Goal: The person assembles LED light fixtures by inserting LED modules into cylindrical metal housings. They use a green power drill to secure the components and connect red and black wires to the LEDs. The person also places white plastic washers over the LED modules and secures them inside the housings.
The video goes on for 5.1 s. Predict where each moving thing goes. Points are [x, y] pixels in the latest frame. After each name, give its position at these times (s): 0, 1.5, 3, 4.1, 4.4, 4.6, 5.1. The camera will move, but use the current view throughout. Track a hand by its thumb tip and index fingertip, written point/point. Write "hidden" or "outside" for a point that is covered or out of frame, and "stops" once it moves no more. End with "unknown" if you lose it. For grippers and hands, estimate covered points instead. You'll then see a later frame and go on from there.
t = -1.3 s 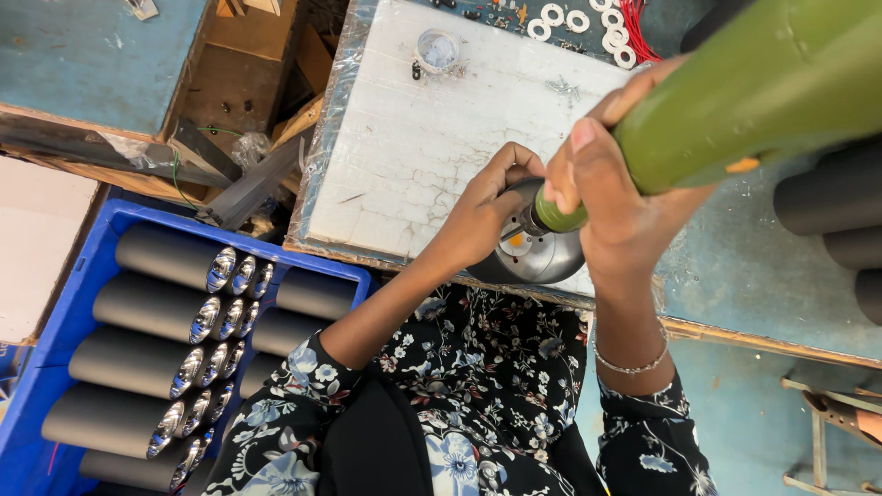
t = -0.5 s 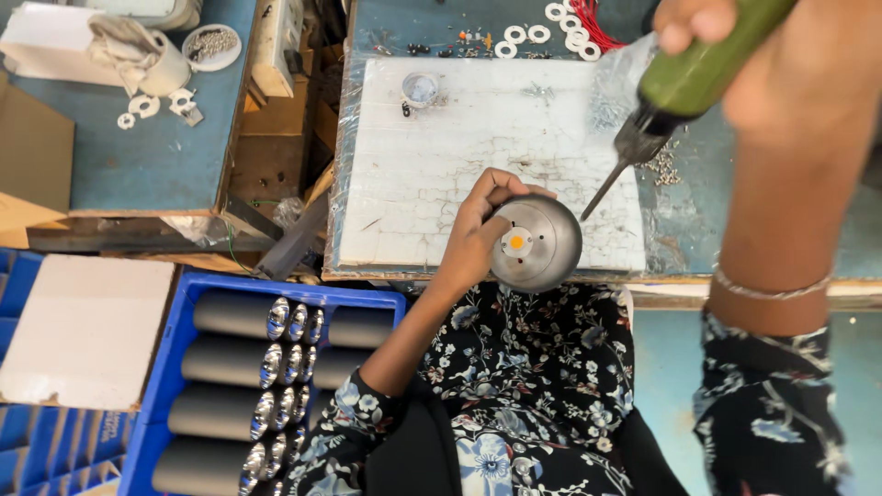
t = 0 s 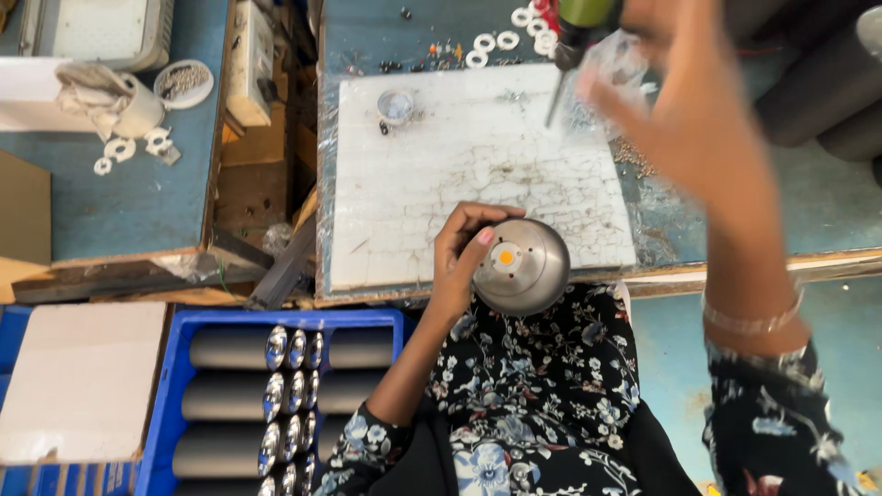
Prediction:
green power screwdriver: [579, 28] outside outside outside hidden hidden hidden
black cylindrical metal housing: [520, 265] outside hidden hidden hidden hidden hidden
black cylindrical metal housing: hidden [800, 58] [511, 224] [510, 210] [511, 203] [516, 217] [524, 218]
LED module with red and black wires: hidden hidden hidden outside outside outside [558, 190]
left hand: [490, 230]/[500, 218] [468, 187]/[472, 205] [518, 265]/[456, 191] [522, 255]/[457, 185] [524, 256]/[466, 177] [507, 273]/[498, 172] [484, 230]/[492, 215]
right hand: [600, 90]/outside [801, 26]/outside [598, 67]/[601, 55] outside outside outside [623, 175]/[626, 170]

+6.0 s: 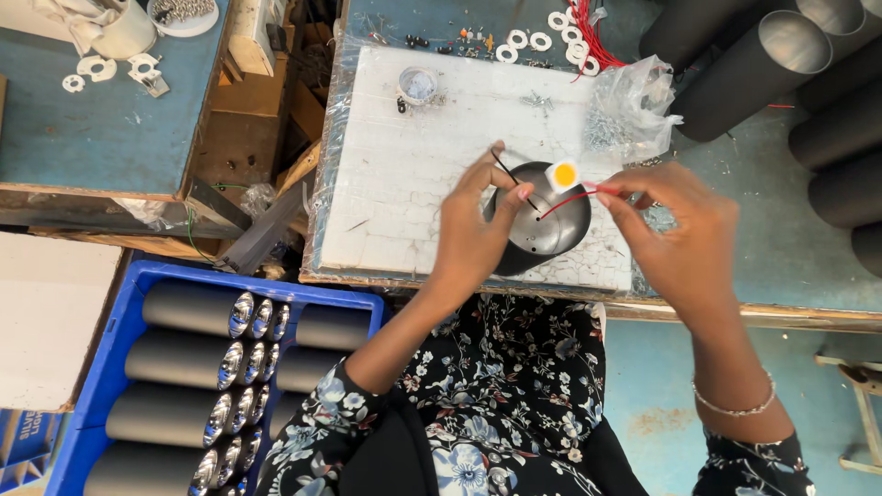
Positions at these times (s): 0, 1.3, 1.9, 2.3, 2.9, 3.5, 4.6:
black cylindrical metal housing: [537, 220] [548, 248] [533, 240] [529, 238] [525, 235] [524, 237] [519, 241]
LED module with red and black wires: [564, 175] [562, 275] [533, 265] [539, 267] [523, 240] [532, 229] [540, 209]
left hand: [525, 186]/[514, 194] [538, 233]/[532, 218] [501, 226]/[503, 234] [507, 266]/[516, 218] [495, 235]/[494, 226] [499, 228]/[498, 219] [504, 205]/[501, 200]
right hand: [605, 193]/[609, 181] [568, 238]/[558, 229] [559, 227]/[547, 220] [558, 226]/[547, 223] [558, 234]/[548, 226] [553, 237]/[544, 228] [543, 230]/[553, 224]

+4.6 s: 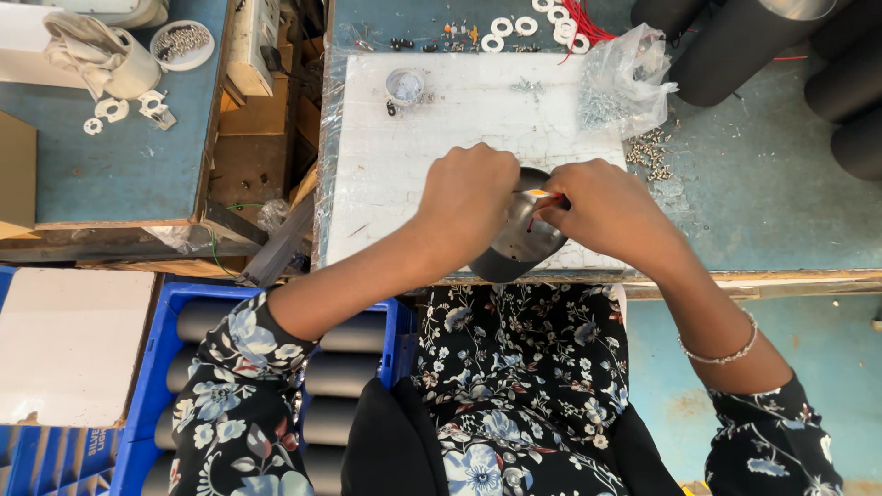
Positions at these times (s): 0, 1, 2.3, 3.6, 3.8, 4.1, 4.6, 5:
black cylindrical metal housing: [518, 230] [521, 233] [520, 232] [516, 232] [521, 237] [528, 230] [541, 246] [513, 250]
LED module with red and black wires: [535, 194] [536, 195] [520, 213] [516, 214] [515, 227] [554, 213] [607, 232] [560, 237]
left hand: [497, 195]/[494, 190] [513, 210]/[507, 202] [483, 220]/[488, 212] [498, 234]/[493, 217] [507, 246]/[498, 231] [476, 252]/[465, 183] [473, 259]/[487, 238] [455, 252]/[467, 236]
right hand: [541, 215]/[551, 208] [540, 220]/[549, 215] [537, 231]/[541, 226] [541, 224]/[549, 221] [538, 235]/[540, 232] [564, 220]/[556, 215] [600, 240]/[588, 231] [570, 241]/[558, 225]

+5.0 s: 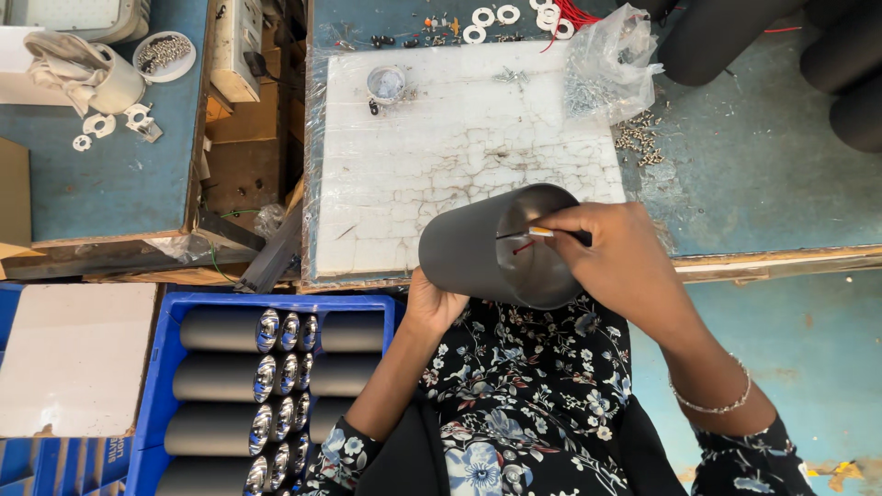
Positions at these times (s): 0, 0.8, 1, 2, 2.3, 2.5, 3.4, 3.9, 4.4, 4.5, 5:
black cylindrical metal housing: [499, 248] [505, 218] stops
LED module with red and black wires: [540, 231] [511, 195] [503, 199] [493, 185] [493, 184] [492, 185] [495, 185] [495, 186] [493, 187] [495, 183] [501, 177]
small paste applicator stick: [401, 91] [401, 91] [401, 91] [383, 75] [394, 77] [394, 78] [388, 75] [418, 82] [454, 80] [468, 63] [527, 176]
left hand: [444, 253]/[456, 236] [496, 217]/[495, 196] [493, 211]/[494, 196] [482, 198]/[482, 191] [481, 197]/[483, 191] [480, 195]/[482, 189] [482, 197]/[483, 193] [482, 197]/[482, 190] [481, 194]/[484, 180] [482, 193]/[483, 181] [479, 188]/[488, 193]
right hand: [551, 235]/[538, 220] [530, 203]/[522, 199] [516, 208]/[514, 200] [388, 65]/[387, 65] [401, 67]/[399, 69] [403, 68]/[401, 71] [403, 63]/[402, 66] [431, 71]/[433, 74] [471, 65]/[465, 69] [505, 65]/[498, 65] [564, 187]/[564, 175]

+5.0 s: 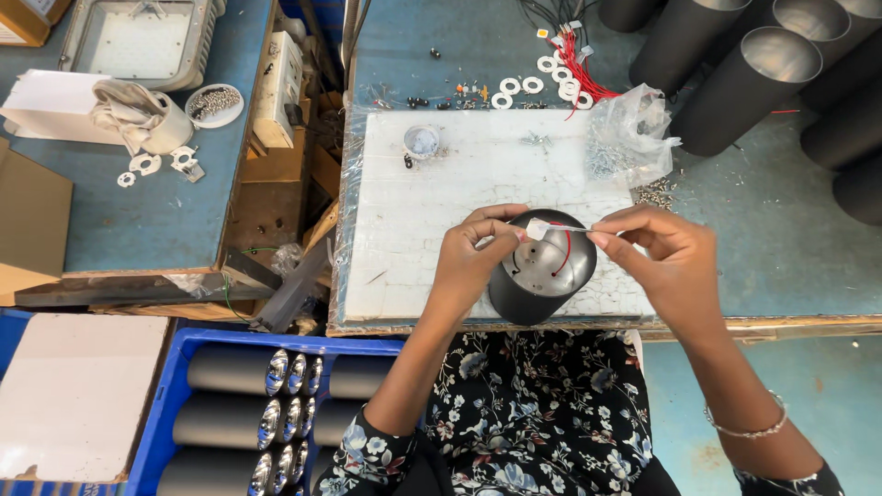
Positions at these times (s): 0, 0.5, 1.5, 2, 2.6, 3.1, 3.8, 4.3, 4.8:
LED module with red and black wires: [537, 229] [533, 225] [535, 230] [536, 228] [533, 231] [537, 229] [532, 240] [538, 249] [551, 259]
small paste applicator stick: [568, 229] [554, 237] [563, 231] [561, 221] [563, 237] [560, 245] [432, 151] [441, 158] [441, 158]
left hand: [517, 237]/[524, 243] [510, 233]/[527, 242] [515, 237]/[529, 243] [516, 237]/[528, 244] [514, 237]/[529, 246] [516, 239]/[530, 246] [514, 251]/[522, 248] [519, 262]/[523, 251] [523, 273]/[520, 259]
right hand: [598, 240]/[598, 229] [576, 266]/[578, 255] [586, 246]/[586, 234] [589, 232]/[586, 217] [595, 276]/[590, 256] [592, 278]/[592, 256] [443, 148]/[443, 145] [572, 231]/[564, 219] [575, 271]/[575, 262]

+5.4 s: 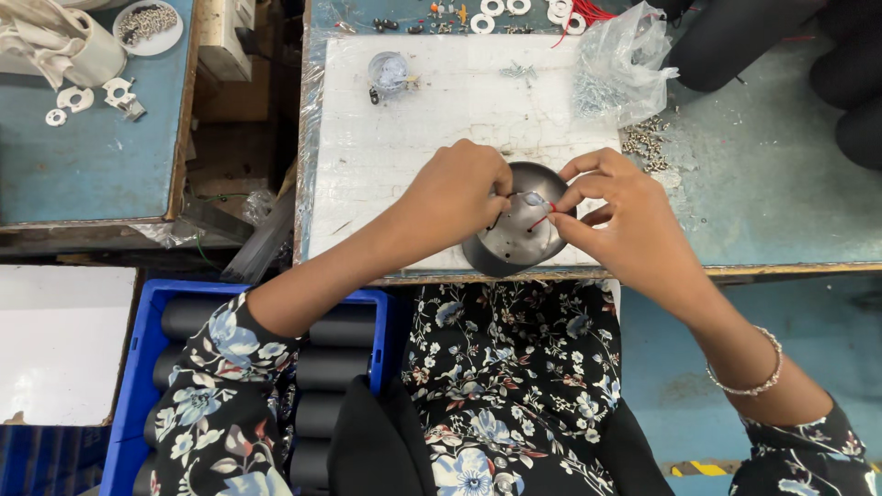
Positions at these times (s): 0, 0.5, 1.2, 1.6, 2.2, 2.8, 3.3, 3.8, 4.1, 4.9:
black cylindrical metal housing: [518, 220] [523, 234] [525, 255] [526, 254] [519, 255] [524, 225] [528, 227] [527, 221] [529, 222] [522, 225]
LED module with red and black wires: [532, 200] [523, 220] [529, 236] hidden hidden [515, 231] stops
left hand: [504, 209]/[499, 202] [484, 220]/[485, 215] [500, 227]/[506, 224] [500, 235]/[504, 224] [527, 251]/[499, 236] [510, 247]/[507, 228] [518, 247]/[511, 229] [500, 217]/[499, 210] stops
right hand: [555, 223]/[558, 213] [550, 234]/[554, 228] [544, 245]/[549, 244] [542, 245]/[548, 240] [538, 245]/[546, 240] [585, 274]/[558, 239] [561, 281]/[536, 248] [542, 283]/[539, 250] [537, 284]/[543, 255] [542, 278]/[543, 247]

